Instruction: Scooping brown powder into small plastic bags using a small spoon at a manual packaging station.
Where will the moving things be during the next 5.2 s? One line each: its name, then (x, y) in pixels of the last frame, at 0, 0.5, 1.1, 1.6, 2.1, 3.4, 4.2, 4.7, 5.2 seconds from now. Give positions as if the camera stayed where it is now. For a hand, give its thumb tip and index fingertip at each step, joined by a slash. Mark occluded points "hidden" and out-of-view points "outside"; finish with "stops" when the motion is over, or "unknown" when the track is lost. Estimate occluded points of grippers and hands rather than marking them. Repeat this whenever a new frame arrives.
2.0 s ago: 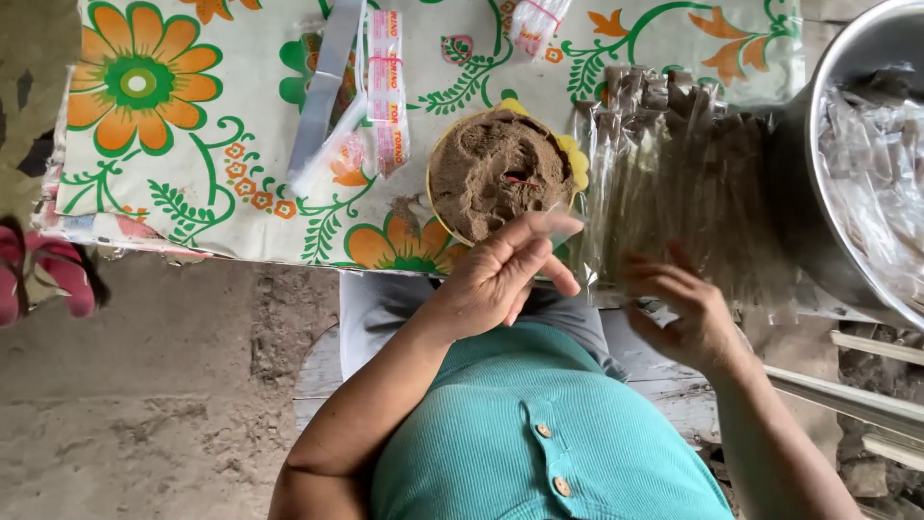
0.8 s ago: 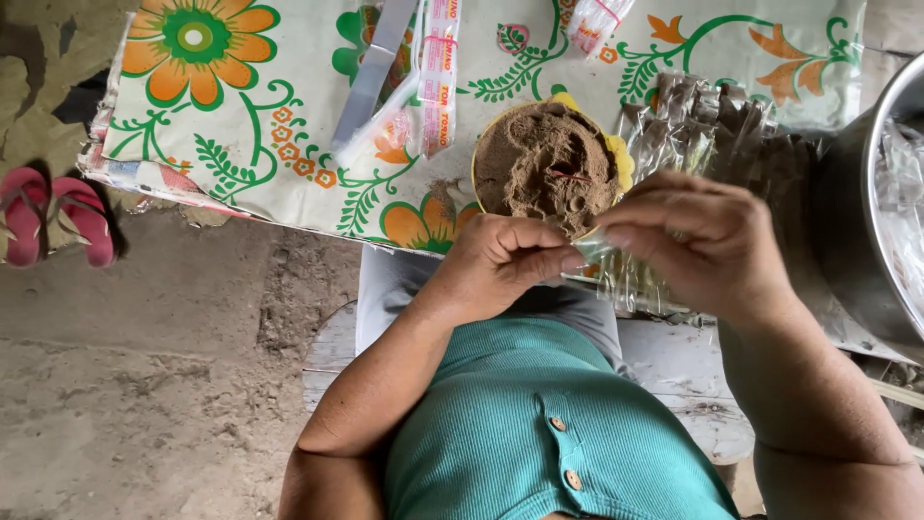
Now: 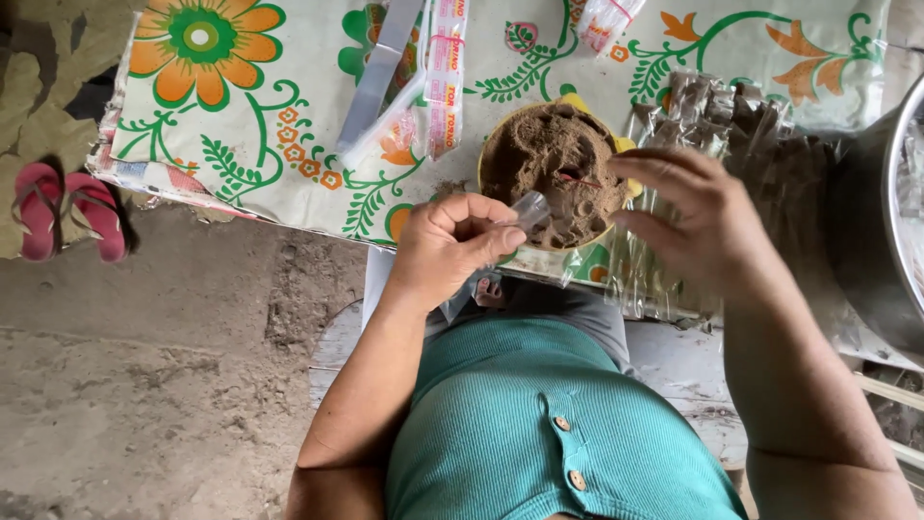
small red plastic spoon: (577, 181) (574, 151) (561, 157) (581, 163) (579, 200) stops
narrow clear plastic bag: (508, 234) (474, 219) (484, 225) (518, 218) (527, 237) hidden hidden hidden hidden
bunch of clear plastic bags: (384, 123) (384, 123) (384, 123) (384, 123) (384, 123) (384, 123) (384, 123) (395, 102) (391, 79)
left hand: (518, 237)/(513, 222) (487, 228)/(475, 208) (498, 236)/(486, 213) (537, 235)/(525, 205) (537, 240)/(541, 225) (646, 356)/(662, 314) (649, 373)/(683, 325) (400, 125)/(377, 78) (390, 46)/(393, 36)
right hand: (615, 219)/(612, 164) (592, 124)/(593, 115) (581, 127)/(577, 121) (606, 128)/(604, 121) (561, 234)/(561, 207) unknown

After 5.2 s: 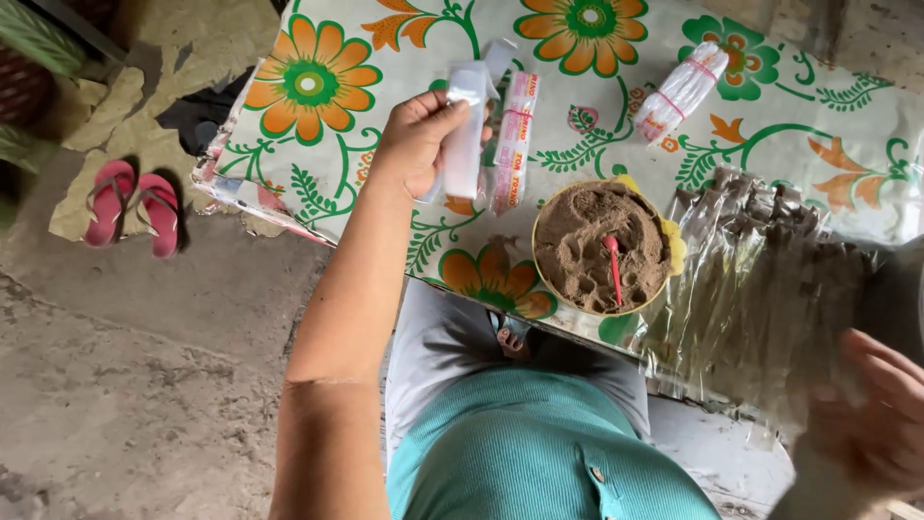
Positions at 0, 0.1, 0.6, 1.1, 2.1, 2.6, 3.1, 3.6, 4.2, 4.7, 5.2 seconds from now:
bunch of clear plastic bags: (463, 133) (464, 123) (589, 283) (577, 316) (555, 340) (563, 338) (468, 364) (510, 353) (547, 392) (525, 405) (533, 397)
left hand: (468, 106)/(472, 98) (467, 97)/(473, 82) (543, 346)/(562, 302) (547, 354)/(546, 288) (569, 321)/(579, 252) (525, 327)/(526, 338) (477, 369)/(483, 340) (534, 323)/(498, 346) (538, 377)/(536, 367) (536, 405)/(541, 392) (536, 377)/(497, 411)
right hand: (827, 375)/(867, 358) (769, 357)/(784, 327) (590, 266)/(543, 245) (575, 335)/(541, 371) (551, 362)/(552, 410) (538, 384)/(577, 394) (481, 390)/(500, 419) (490, 384)/(503, 390) (550, 413)/(578, 428) (524, 424)/(525, 422) (526, 413)/(552, 425)

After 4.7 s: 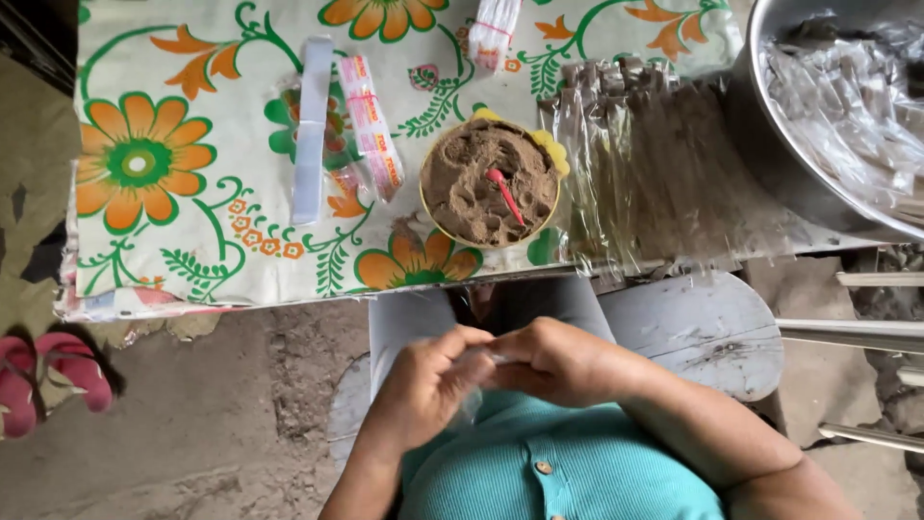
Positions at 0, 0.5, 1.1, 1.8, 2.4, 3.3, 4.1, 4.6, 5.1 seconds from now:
bunch of clear plastic bags: (479, 368) (489, 357) (495, 364) (491, 362) (487, 298) (443, 427) (436, 425) (454, 410) (453, 269)
left hand: (485, 363)/(493, 348) (483, 337)/(463, 387) (490, 326)/(478, 363) (474, 323)/(488, 365) (521, 343)/(534, 343) (368, 433)/(386, 483) (449, 414)/(441, 379) (412, 386)/(424, 373) (480, 256)/(509, 257)
right hand: (489, 385)/(493, 382) (492, 374)/(520, 373) (499, 372)/(528, 377) (493, 371)/(520, 384) (509, 320)/(511, 345) (486, 354)/(469, 342) (483, 371)/(458, 358) (491, 372)/(468, 358) (531, 268)/(521, 194)

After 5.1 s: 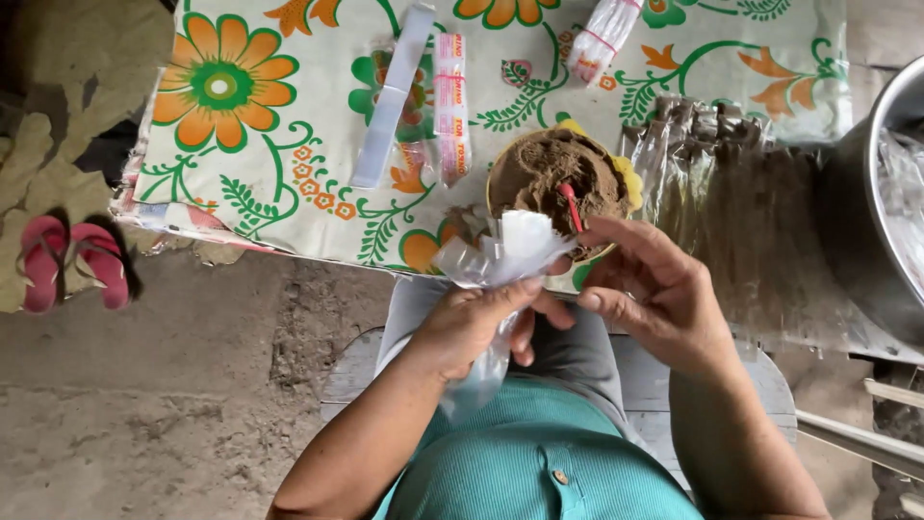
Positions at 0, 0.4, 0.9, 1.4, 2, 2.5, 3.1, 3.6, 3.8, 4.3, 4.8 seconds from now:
bunch of clear plastic bags: (505, 282) (505, 288) (425, 265) (508, 264) (504, 264) (506, 294) (526, 264) (519, 261) (516, 262) (506, 256) (503, 260)
narrow clear plastic bag: hidden hidden (542, 268) hidden hidden (581, 275) (577, 254) (581, 270) (578, 271) (562, 262) hidden
left hand: (537, 277)/(563, 284) (551, 285)/(567, 290) (474, 249)/(466, 284) (561, 286)/(560, 281) (550, 279)/(538, 269) (528, 321)/(545, 311) (573, 288)/(572, 257) (558, 292)/(559, 281) (559, 300)/(553, 273) (548, 290)/(539, 268) (543, 287)/(539, 261)
right hand: (586, 301)/(593, 226) (570, 267)/(573, 230) (574, 254)/(581, 256) (576, 257)/(581, 255) (636, 250)/(631, 214) (612, 245)/(629, 251) (598, 261)/(602, 263) (629, 242)/(612, 229) (611, 276)/(608, 245) (614, 256)/(613, 242) (606, 246)/(605, 245)

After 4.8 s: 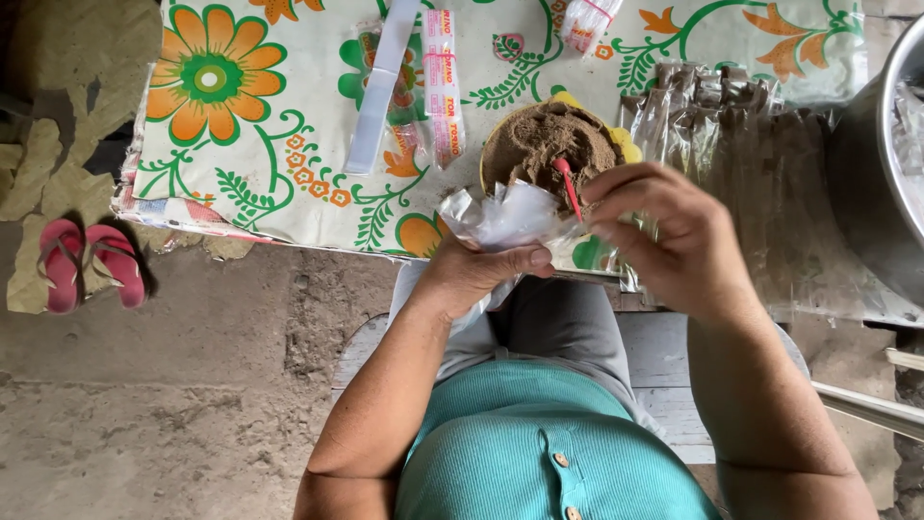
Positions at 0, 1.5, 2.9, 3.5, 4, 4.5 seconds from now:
small red plastic spoon: (569, 188) (631, 161) (628, 159) (567, 179) stops
bunch of clear plastic bags: (502, 234) (490, 215) (500, 211) (517, 236) (550, 252) (554, 261)
narrow clear plastic bag: hidden (541, 216) (550, 213) (610, 248) (672, 209) (779, 77)
left hand: (544, 259)/(539, 234) (533, 249)/(518, 205) (543, 238)/(530, 193) (557, 276)/(557, 239) (598, 297)/(594, 263) (596, 300)/(600, 282)
right hand: (606, 215)/(605, 213) (661, 135)/(653, 124) (673, 135)/(667, 120) (632, 254)/(639, 247) (742, 156)/(754, 162) (865, 126)/(882, 162)

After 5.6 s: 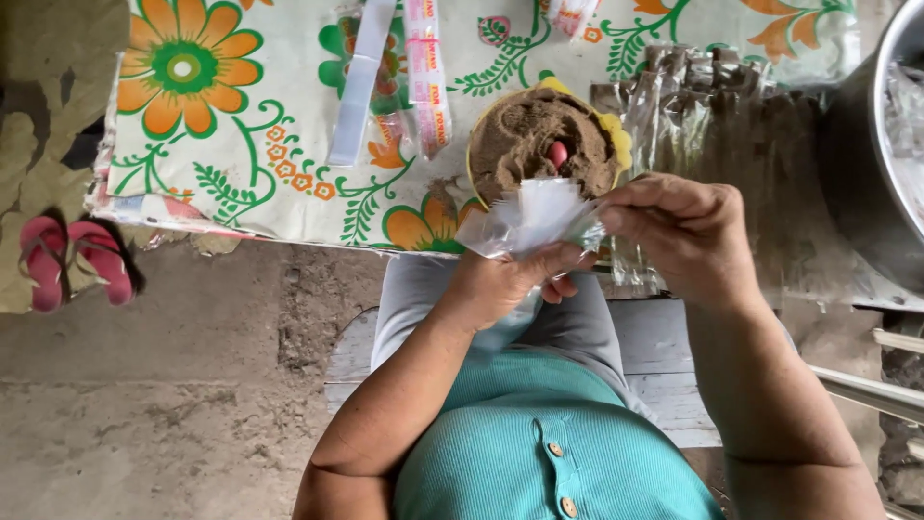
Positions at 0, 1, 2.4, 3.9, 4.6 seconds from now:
small red plastic spoon: (557, 159) (557, 159) (565, 150) (555, 178) (555, 178)
bunch of clear plastic bags: (527, 234) (514, 226) (462, 217) (511, 229) (540, 242)
narrow clear plastic bag: (585, 227) (575, 237) (505, 216) (563, 246) (606, 257)
left hand: (570, 246)/(578, 226) (566, 263)/(561, 245) (509, 234)/(493, 242) (558, 260)/(556, 232) (596, 285)/(599, 228)
right hand: (606, 222)/(609, 204) (600, 231)/(599, 224) (572, 132)/(583, 126) (614, 245)/(614, 246) (622, 266)/(639, 267)

